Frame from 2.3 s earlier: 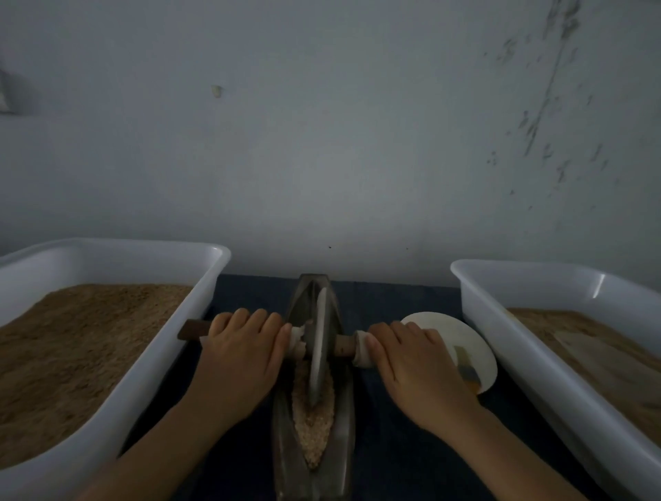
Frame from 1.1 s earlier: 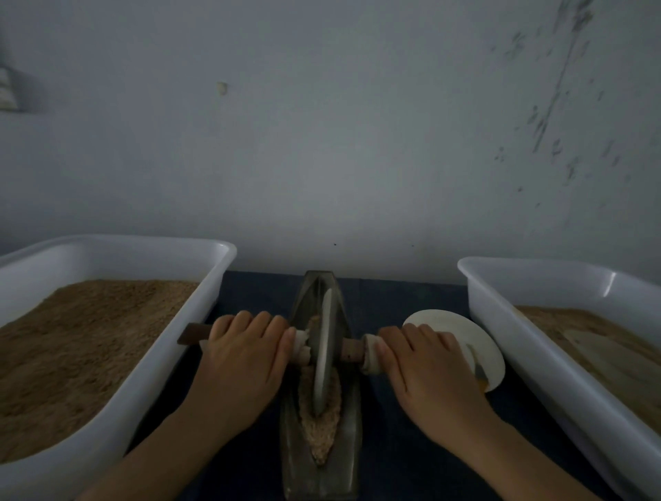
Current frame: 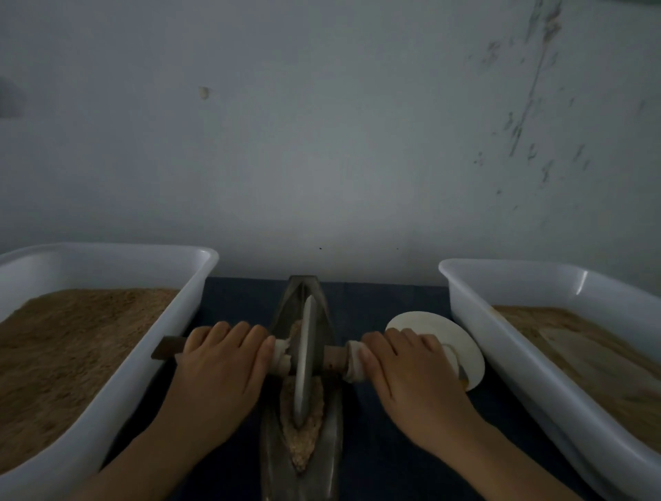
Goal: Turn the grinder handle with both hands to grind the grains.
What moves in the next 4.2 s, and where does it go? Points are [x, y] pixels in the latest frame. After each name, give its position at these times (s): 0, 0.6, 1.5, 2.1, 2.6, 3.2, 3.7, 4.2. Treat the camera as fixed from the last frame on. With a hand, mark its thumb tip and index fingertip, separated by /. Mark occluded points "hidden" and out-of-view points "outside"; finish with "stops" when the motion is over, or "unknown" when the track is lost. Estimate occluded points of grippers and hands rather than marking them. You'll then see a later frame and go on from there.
metal grinding wheel with wooden handle: [306, 358] [308, 320] [308, 327] [308, 350] [310, 330] [308, 358] [309, 329] [309, 338]
left hand: [271, 337]/[265, 354] [278, 297]/[273, 310] [276, 309]/[266, 327] [270, 331]/[263, 349] [276, 313]/[270, 326] [267, 341]/[265, 351] [274, 312]/[267, 324] [272, 324]/[266, 337]
right hand: [366, 345]/[363, 351] [353, 304]/[355, 316] [356, 314]/[355, 322] [365, 339]/[361, 347] [357, 316]/[355, 324] [367, 346]/[363, 355] [358, 318]/[355, 322] [363, 330]/[357, 334]

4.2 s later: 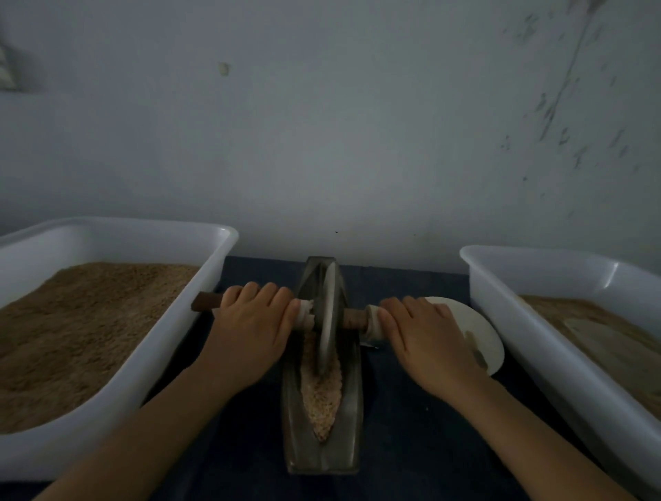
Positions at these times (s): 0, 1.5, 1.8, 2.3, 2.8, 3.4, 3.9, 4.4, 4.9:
metal grinding wheel with wooden handle: [328, 317] [327, 338] [328, 309] [328, 322] [328, 317] [328, 321] [329, 309] [328, 321] [326, 326]
left hand: [293, 301]/[286, 314] [287, 316]/[281, 332] [295, 291]/[287, 306] [296, 304]/[287, 318] [296, 295]/[285, 312] [299, 297]/[292, 310] [299, 289]/[297, 290] [304, 302]/[298, 305] [278, 334]/[296, 306]
right hand: [384, 311]/[376, 315] [394, 328]/[384, 334] [383, 299]/[377, 304] [387, 315]/[380, 320] [387, 308]/[379, 312] [386, 310]/[385, 322] [383, 297]/[381, 307] [374, 322]/[384, 328] [392, 339]/[392, 326]

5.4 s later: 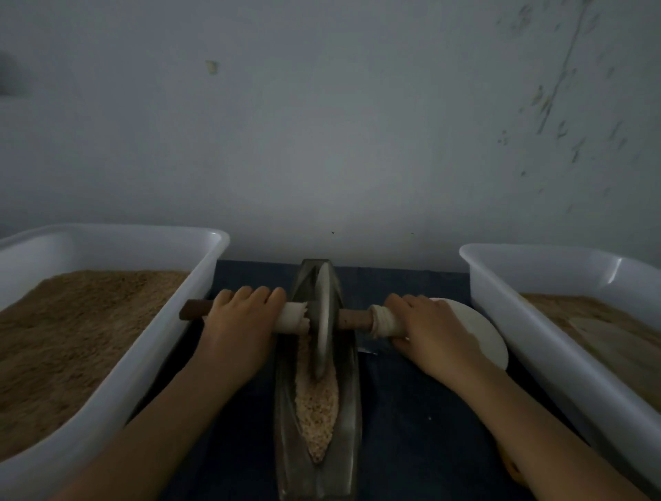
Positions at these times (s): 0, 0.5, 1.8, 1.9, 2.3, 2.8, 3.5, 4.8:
metal grinding wheel with wooden handle: [324, 319] [323, 341] [325, 313] [322, 308] [324, 344] [325, 317] [321, 348] [322, 320]
left hand: [287, 325]/[291, 300] [280, 344]/[283, 328] [287, 313]/[290, 294] [287, 308]/[288, 287] [284, 341]/[287, 320] [285, 316]/[288, 295] [279, 356]/[282, 336] [290, 312]/[282, 312]
right hand: [386, 328]/[385, 314] [398, 356]/[396, 342] [379, 320]/[389, 312] [375, 316]/[385, 307] [398, 357]/[401, 352] [380, 323]/[388, 316] [400, 365]/[396, 354] [386, 327]/[393, 321]

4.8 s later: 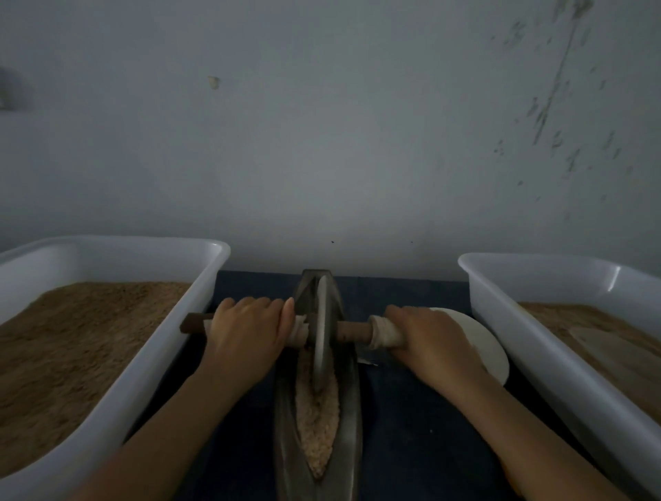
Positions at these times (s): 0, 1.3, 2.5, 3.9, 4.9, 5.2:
metal grinding wheel with wooden handle: [322, 332] [324, 321] [321, 347] [321, 339] [321, 353] [320, 315]
left hand: [290, 323]/[282, 323] [294, 304]/[286, 308] [286, 339]/[294, 306] [283, 319]/[270, 344] [289, 333]/[273, 343] [281, 309]/[288, 271]
right hand: [386, 338]/[393, 332] [367, 346]/[376, 321] [375, 328]/[396, 357] [370, 317]/[388, 339] [373, 334]/[396, 357] [379, 325]/[374, 312]

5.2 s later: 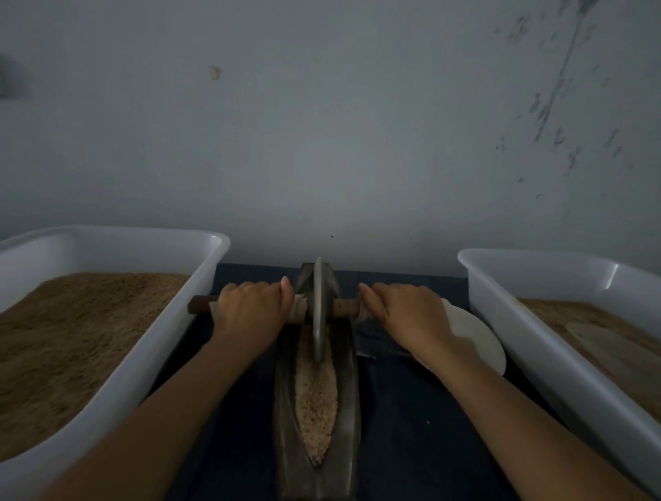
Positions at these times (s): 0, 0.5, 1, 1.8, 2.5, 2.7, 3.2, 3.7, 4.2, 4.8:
metal grinding wheel with wooden handle: [319, 308] [323, 349] [322, 322] [322, 356] [320, 318] [322, 346] [324, 320] [322, 338] [322, 326] [324, 342]
left hand: [280, 301]/[288, 264] [295, 331]/[284, 324] [279, 304]/[270, 316] [282, 326]/[272, 354] [289, 299]/[284, 300] [275, 334]/[285, 321] [288, 300]/[283, 294] [290, 309]/[286, 314] [287, 307]/[281, 300] [286, 311]/[278, 328]
right hand: [378, 319]/[373, 306] [380, 336]/[402, 361] [367, 303]/[385, 325] [380, 340]/[404, 360] [364, 307]/[381, 321] [373, 330]/[399, 352] [365, 305]/[380, 320] [371, 322]/[393, 348] [370, 314]/[380, 327] [372, 328]/[392, 348]

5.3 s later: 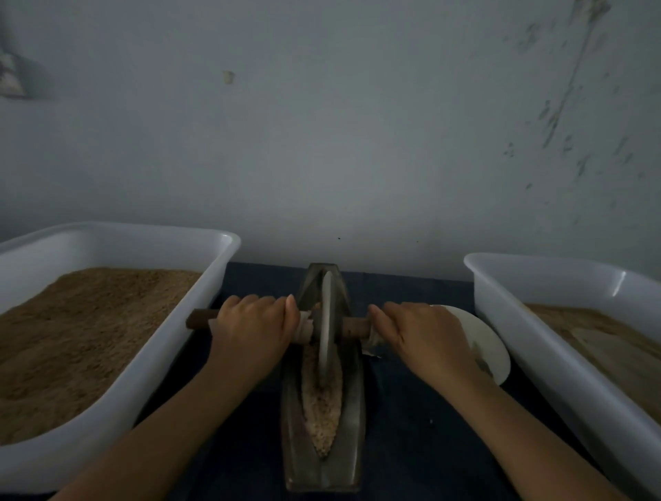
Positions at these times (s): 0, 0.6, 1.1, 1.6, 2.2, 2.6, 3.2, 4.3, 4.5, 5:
metal grinding wheel with wooden handle: [326, 327] [331, 329] [328, 335] [331, 319] [327, 334] [329, 308] [329, 353] [328, 354] [329, 334] [330, 320]
left hand: [293, 301]/[282, 327] [303, 306]/[296, 306] [290, 315]/[291, 316] [297, 289]/[288, 306] [294, 310]/[288, 317] [298, 298]/[292, 288] [288, 323]/[274, 350] [288, 324]/[274, 353] [294, 307]/[280, 331] [296, 291]/[284, 310]
right hand: [374, 316]/[396, 335] [375, 318]/[392, 336] [373, 323]/[395, 342] [371, 305]/[388, 326] [374, 321]/[392, 340] [369, 296]/[386, 315] [385, 340]/[408, 359] [387, 337]/[409, 362] [377, 316]/[397, 338] [373, 308]/[391, 328]

